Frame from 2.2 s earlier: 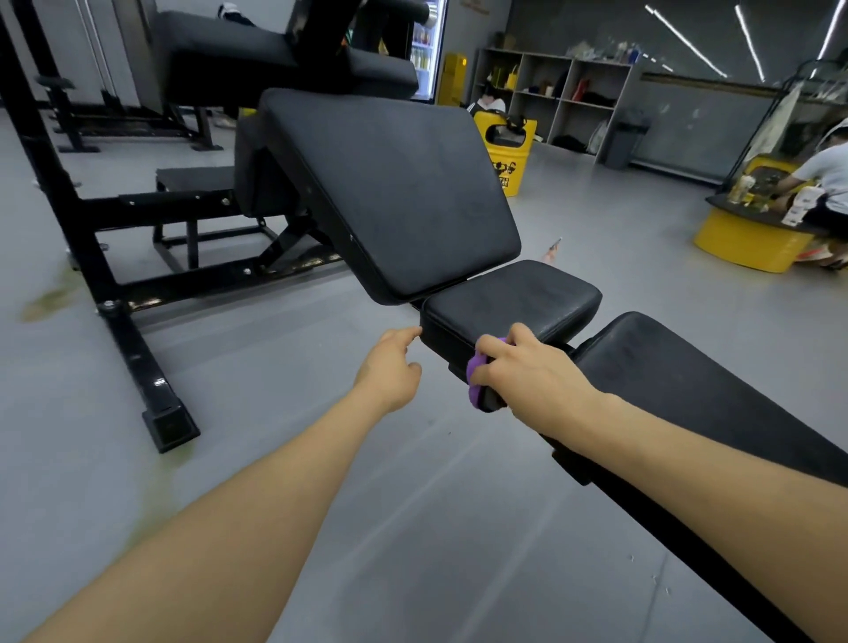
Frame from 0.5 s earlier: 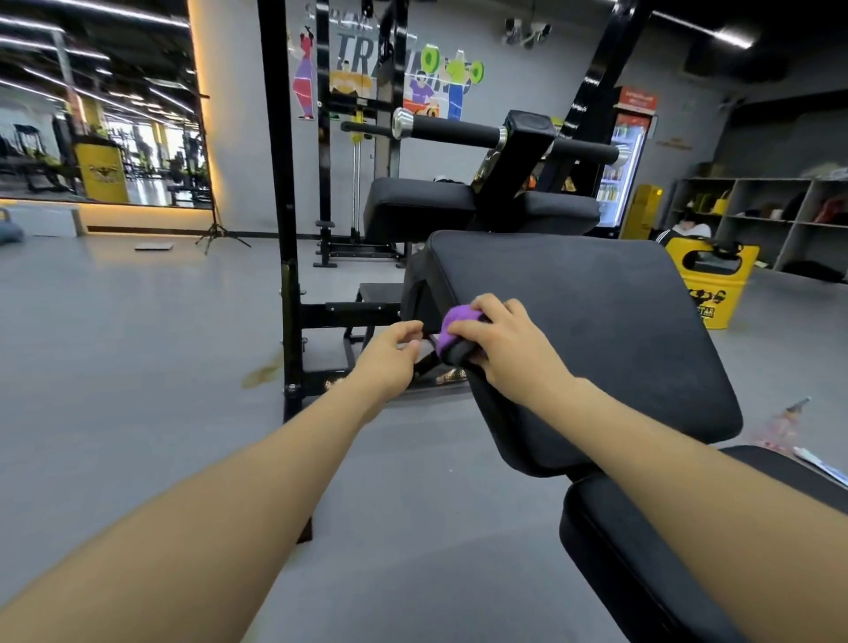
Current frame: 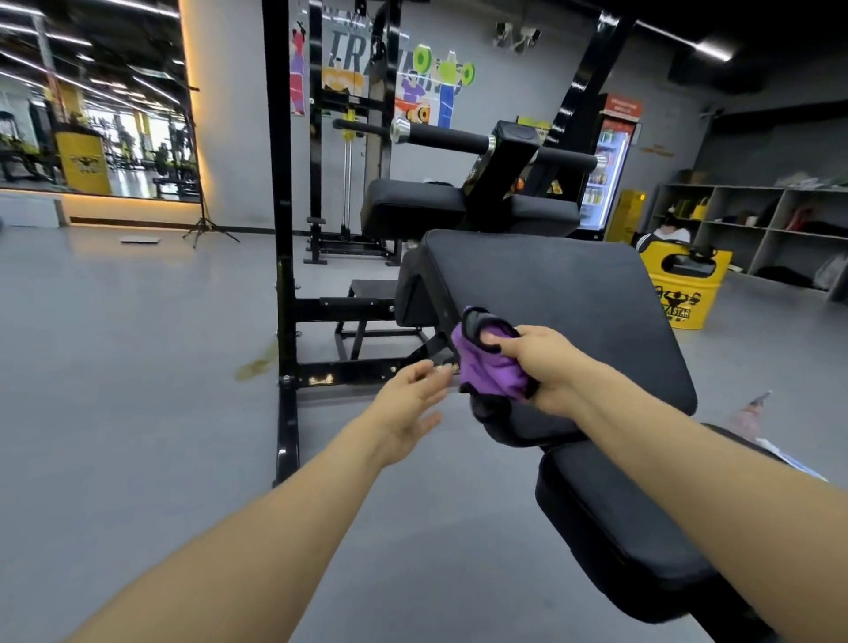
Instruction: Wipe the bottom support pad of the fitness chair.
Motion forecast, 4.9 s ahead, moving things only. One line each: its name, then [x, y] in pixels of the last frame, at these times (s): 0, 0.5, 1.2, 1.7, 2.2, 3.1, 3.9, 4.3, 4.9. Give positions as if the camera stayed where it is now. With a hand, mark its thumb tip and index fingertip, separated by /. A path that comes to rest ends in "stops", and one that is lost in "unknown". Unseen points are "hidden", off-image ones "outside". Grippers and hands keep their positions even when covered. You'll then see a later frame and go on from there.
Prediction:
purple towel with black trim: [488, 358] [399, 318] [421, 282] [429, 282] [455, 337] [473, 349] [503, 440] [518, 438] [484, 440]
left hand: [452, 371]/[444, 364] [394, 305]/[379, 300] [428, 275]/[420, 274] [430, 275]/[429, 265] [454, 336]/[460, 321] [469, 353]/[465, 343] [496, 443]/[507, 426] [497, 465]/[506, 428] [470, 451]/[471, 434]
right hand: [476, 341]/[483, 348] [479, 312]/[479, 308] [481, 318]/[479, 293] [480, 320]/[478, 294] [493, 327]/[486, 302] [516, 358]/[512, 335] [539, 404]/[532, 383] [540, 397]/[539, 375] [549, 413]/[539, 387]

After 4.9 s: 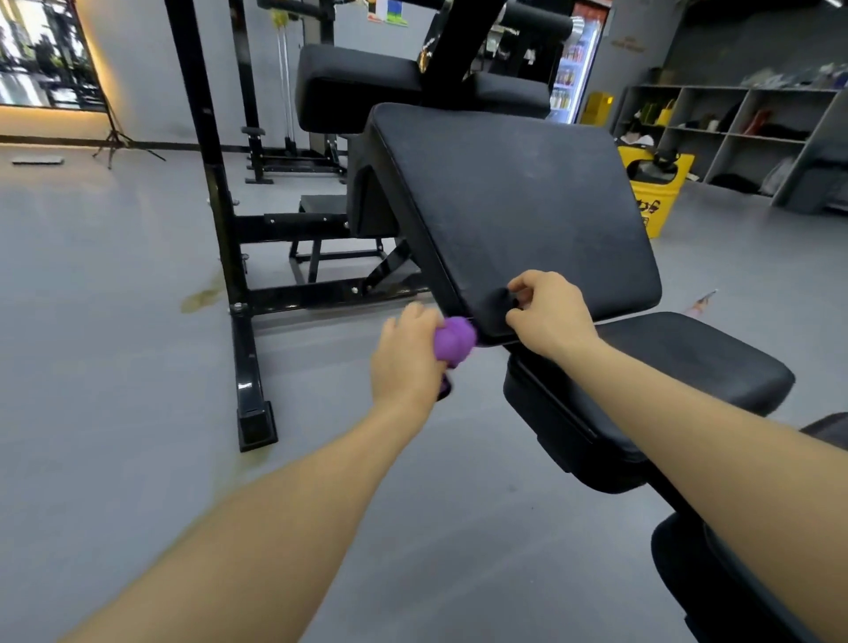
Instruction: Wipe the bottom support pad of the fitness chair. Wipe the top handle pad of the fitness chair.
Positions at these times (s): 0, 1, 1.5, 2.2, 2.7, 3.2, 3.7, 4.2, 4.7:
purple towel with black trim: [452, 342] hidden hidden hidden hidden hidden outside outside [623, 49]

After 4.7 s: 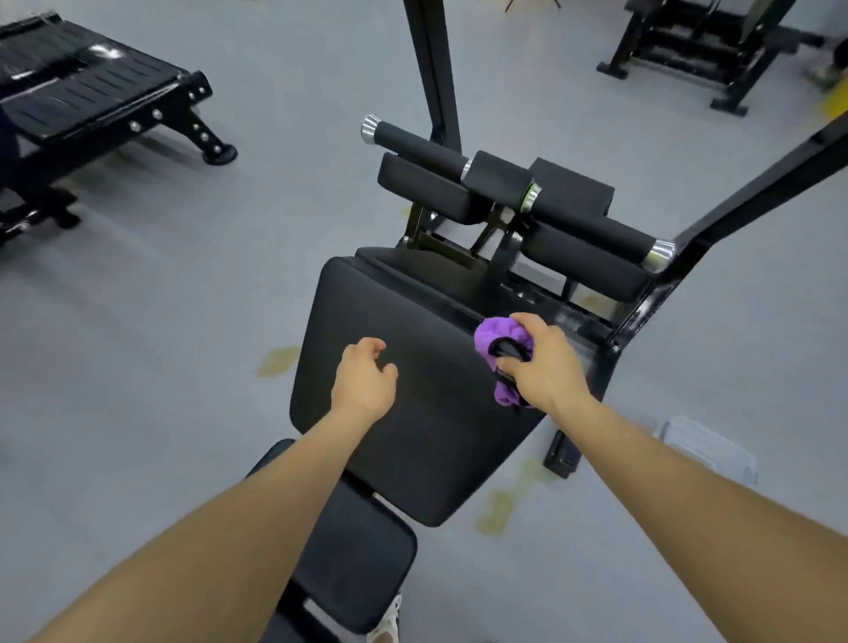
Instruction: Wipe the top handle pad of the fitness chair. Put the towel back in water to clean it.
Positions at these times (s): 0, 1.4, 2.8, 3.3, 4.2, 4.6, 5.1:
purple towel with black trim: [504, 353] [347, 250] [541, 351] [559, 399] outside hidden hidden
left hand: [390, 360]/[382, 340] [355, 313]/[366, 277] [481, 376]/[490, 344] [493, 372]/[495, 338] outside unknown
right hand: [498, 353]/[508, 315] [357, 256]/[347, 244] [544, 370]/[536, 343] [563, 408]/[566, 386] outside unknown

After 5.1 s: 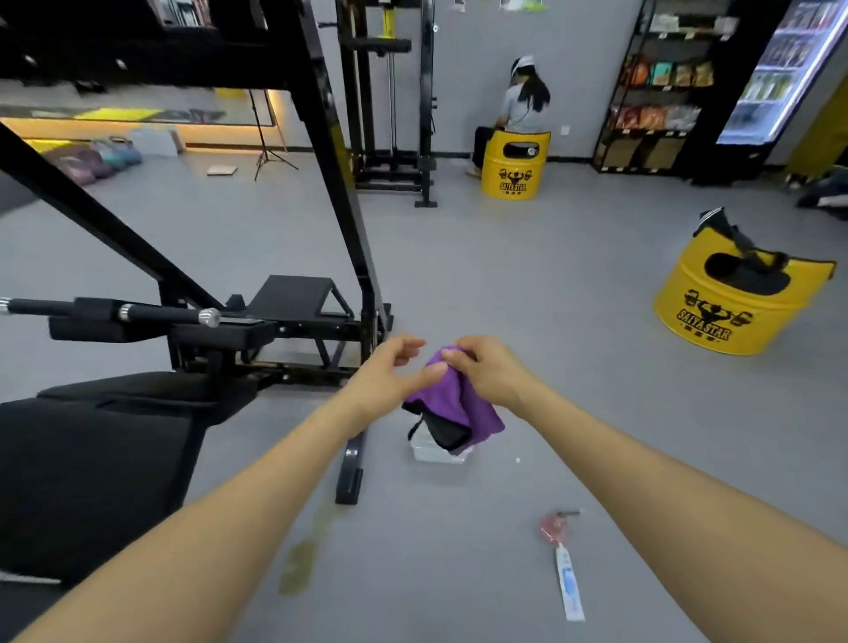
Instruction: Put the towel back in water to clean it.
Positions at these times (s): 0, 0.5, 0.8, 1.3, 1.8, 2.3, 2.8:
purple towel with black trim: [452, 402] [447, 358] [446, 336] [457, 318] [431, 358] [421, 406] [419, 413]
left hand: [445, 366]/[427, 344] [417, 348]/[417, 347] [430, 342]/[427, 325] [448, 318]/[453, 311] [419, 354]/[421, 353] [411, 413]/[406, 415] [412, 419]/[413, 414]
right hand: [444, 348]/[463, 369] [486, 350]/[475, 353] [464, 325]/[466, 327] [481, 317]/[469, 315] [445, 356]/[443, 354] [437, 393]/[432, 390] [430, 405]/[424, 405]

